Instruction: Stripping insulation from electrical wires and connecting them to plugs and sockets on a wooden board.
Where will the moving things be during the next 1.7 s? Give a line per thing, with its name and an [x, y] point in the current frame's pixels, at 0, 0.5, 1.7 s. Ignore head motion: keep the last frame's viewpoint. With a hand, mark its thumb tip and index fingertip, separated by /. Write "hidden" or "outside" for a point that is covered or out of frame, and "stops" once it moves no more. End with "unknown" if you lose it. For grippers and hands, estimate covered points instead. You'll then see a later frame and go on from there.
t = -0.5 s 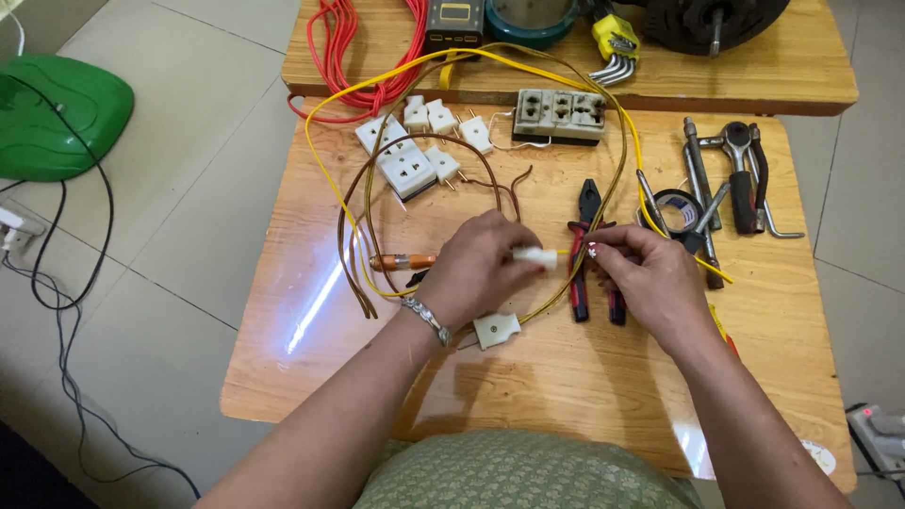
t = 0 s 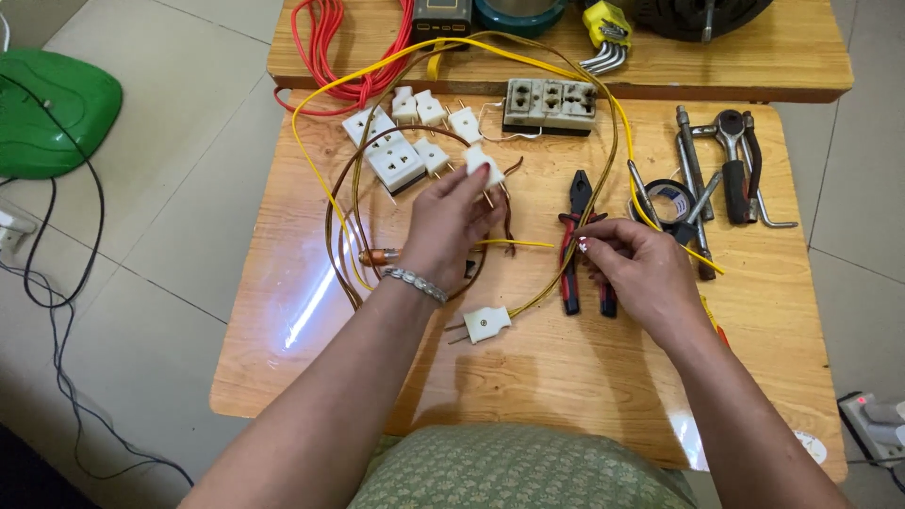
white two-pin plug: [484, 167] [497, 200] [503, 229]
left hand: [487, 166]/[474, 169] [506, 213]/[491, 198] [491, 232]/[498, 223]
right hand: [593, 252]/[585, 239] [594, 228]/[586, 253] [720, 227]/[719, 216]

